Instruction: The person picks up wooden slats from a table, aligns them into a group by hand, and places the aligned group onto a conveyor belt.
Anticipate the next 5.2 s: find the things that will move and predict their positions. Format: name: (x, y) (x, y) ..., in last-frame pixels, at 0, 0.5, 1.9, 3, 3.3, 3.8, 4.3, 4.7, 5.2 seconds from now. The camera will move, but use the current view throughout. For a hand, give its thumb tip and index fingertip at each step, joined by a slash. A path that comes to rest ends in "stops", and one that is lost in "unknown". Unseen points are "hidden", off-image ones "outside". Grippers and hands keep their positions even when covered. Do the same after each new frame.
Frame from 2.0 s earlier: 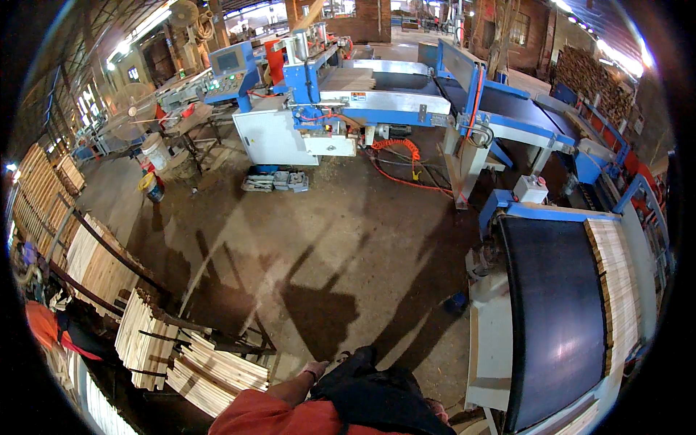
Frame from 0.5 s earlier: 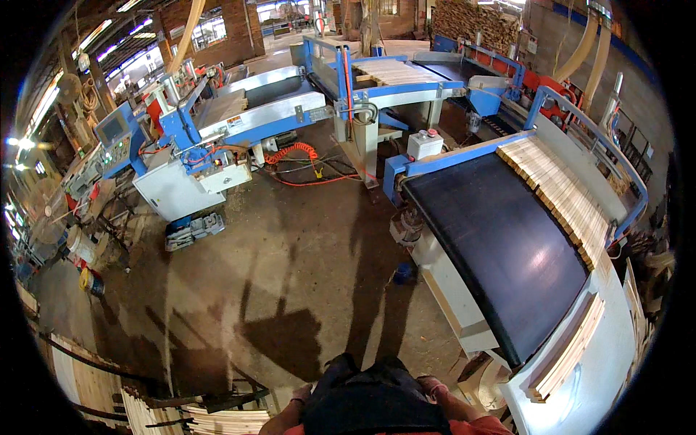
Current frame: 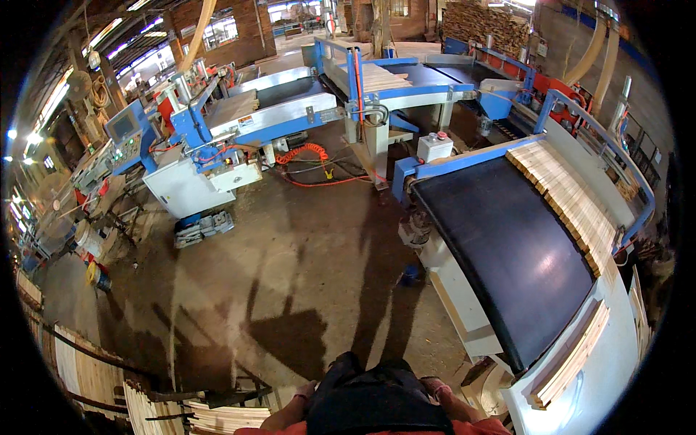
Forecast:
left hand: (325, 392)/(318, 381) (326, 388)/(322, 382) (332, 388)/(329, 387) (331, 384)/(329, 384) (329, 389)/(325, 386) (329, 388)/(325, 382) (317, 351)/(314, 352) (295, 284)/(294, 289) (293, 230)/(292, 228)
right hand: (417, 388)/(415, 388) (417, 390)/(415, 385) (423, 379)/(421, 382) (420, 379)/(417, 377) (419, 390)/(415, 386) (428, 387)/(425, 387) (407, 345)/(406, 344) (362, 262)/(359, 265) (382, 140)/(382, 140)

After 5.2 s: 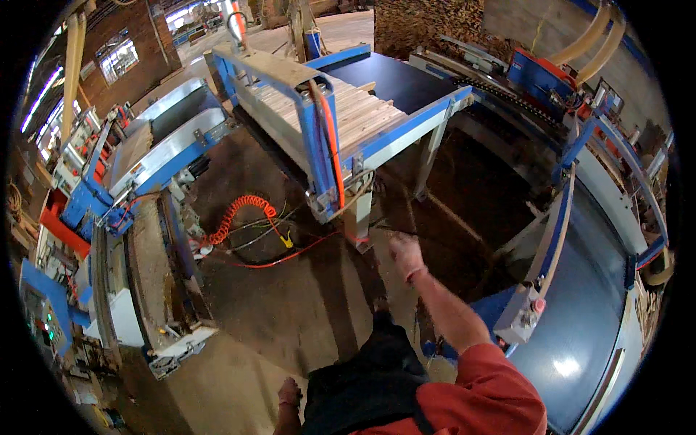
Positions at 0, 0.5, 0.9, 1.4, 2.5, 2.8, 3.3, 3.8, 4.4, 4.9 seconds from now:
single finger-jointed wooden slat: (321, 108) (321, 108) (325, 120) (329, 104) (364, 51) (402, 31) (440, 142) (453, 326) (484, 427) outside
left hand: (299, 388)/(295, 385) (316, 308)/(309, 309) (336, 296)/(329, 301) (350, 296)/(344, 303) (328, 288)/(323, 295) (314, 281)/(308, 285) (317, 294)/(312, 292) (427, 331)/(432, 322) (530, 432)/(531, 429) (556, 431)/(553, 432)
right hand: (390, 249)/(389, 247) (394, 89)/(396, 85) (375, 86)/(381, 86) (371, 64)/(379, 67) (375, 32)/(379, 33) (389, 29)/(398, 27) (414, 142)/(428, 143) (437, 344)/(453, 341) outside/(492, 434) outside

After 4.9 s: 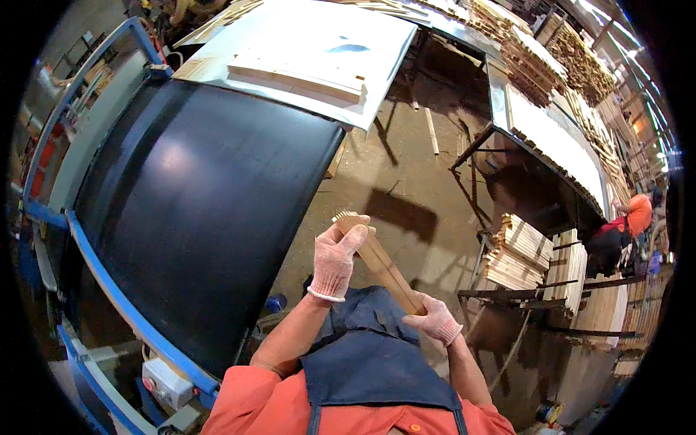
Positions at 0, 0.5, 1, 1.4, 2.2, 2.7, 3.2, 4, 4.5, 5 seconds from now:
single finger-jointed wooden slat: (381, 264) (392, 224) (415, 194) (429, 180) (349, 288) (353, 426) outside outside outside outside
left hand: (363, 227)/(366, 220) (381, 183)/(384, 177) (405, 155)/(401, 152) (416, 143)/(413, 142) (335, 312)/(339, 304) outside outside outside outside outside
right hand: (405, 320)/(409, 294) (410, 282)/(409, 260) (438, 242)/(431, 224) (452, 222)/(442, 208) (393, 249)/(383, 244) (346, 400)/(337, 400) outside outside outside outside

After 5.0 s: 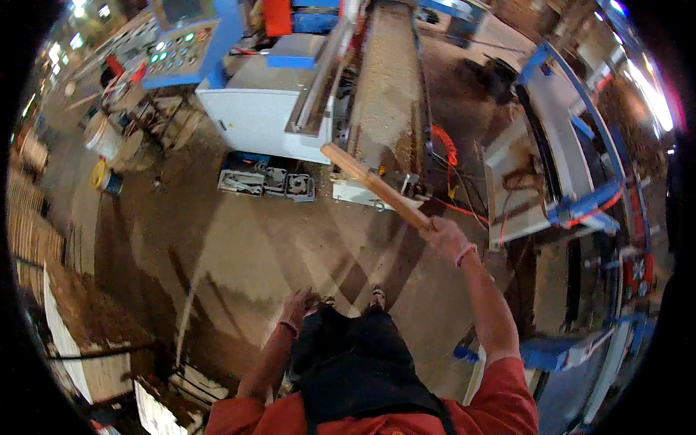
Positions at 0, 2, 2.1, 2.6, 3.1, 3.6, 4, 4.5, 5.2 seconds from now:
single finger-jointed wooden slat: (394, 199) hidden hidden hidden hidden outside outside (575, 379) (583, 385)
small bundle of wooden slats: hidden hidden hidden outside outside outside outside (586, 376) (589, 377)

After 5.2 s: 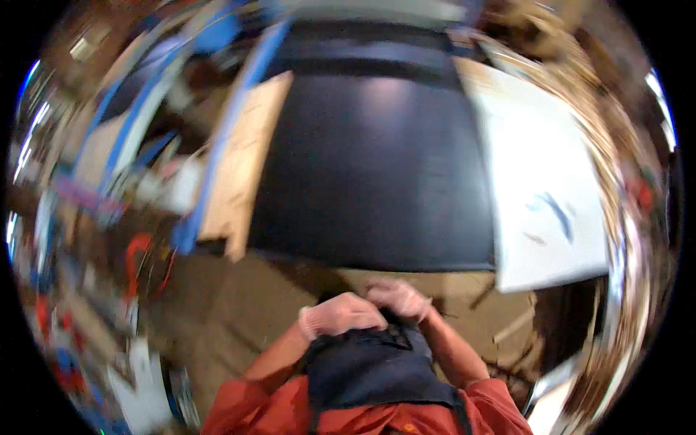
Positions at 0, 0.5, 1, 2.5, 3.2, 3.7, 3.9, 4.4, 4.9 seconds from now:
wide group of aligned wooden slats: (558, 398) (558, 398) (558, 398) (548, 411) (556, 398) (560, 399) (565, 396) (578, 370) (556, 401)
left hand: (374, 320)/(380, 326) (495, 345)/(490, 346) (531, 349)/(522, 350) (547, 374)/(550, 365) (554, 371)/(550, 364) (546, 376)/(543, 370) (547, 376)/(545, 368) (562, 371)/(564, 357) (535, 417)/(525, 403)
right hand: (371, 295)/(364, 286) (458, 358)/(455, 354) (458, 376)/(457, 375) outside (526, 420)/(522, 424) (522, 422)/(518, 422) (523, 424)/(521, 422) (558, 404)/(560, 397) (576, 392)/(578, 380)

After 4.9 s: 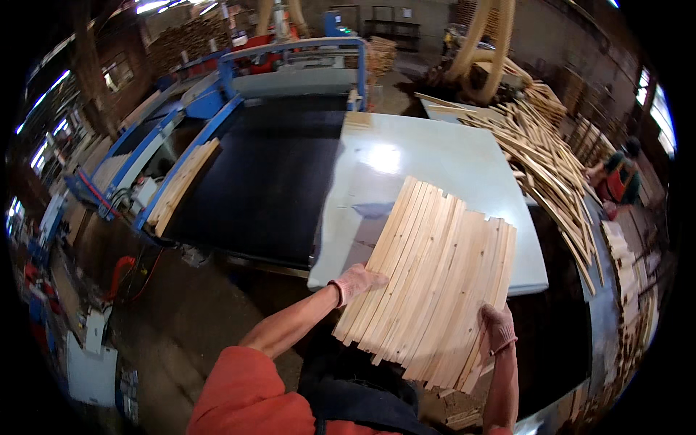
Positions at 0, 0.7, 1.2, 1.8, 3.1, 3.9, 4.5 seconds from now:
wide group of aligned wooden slats: (430, 283) (424, 294) (422, 311) (441, 298) hidden hidden hidden
left hand: (390, 281)/(382, 274) (384, 280)/(350, 259) (359, 288)/(319, 271) (355, 288)/(317, 271) (576, 399)/(569, 397) (612, 368)/(606, 366) (631, 356)/(625, 355)
right hand: (489, 307)/(489, 297) (478, 284)/(475, 278) (452, 282)/(453, 270) (448, 284)/(461, 282) (555, 429)/(546, 429) (581, 413)/(578, 412) (618, 374)/(616, 375)

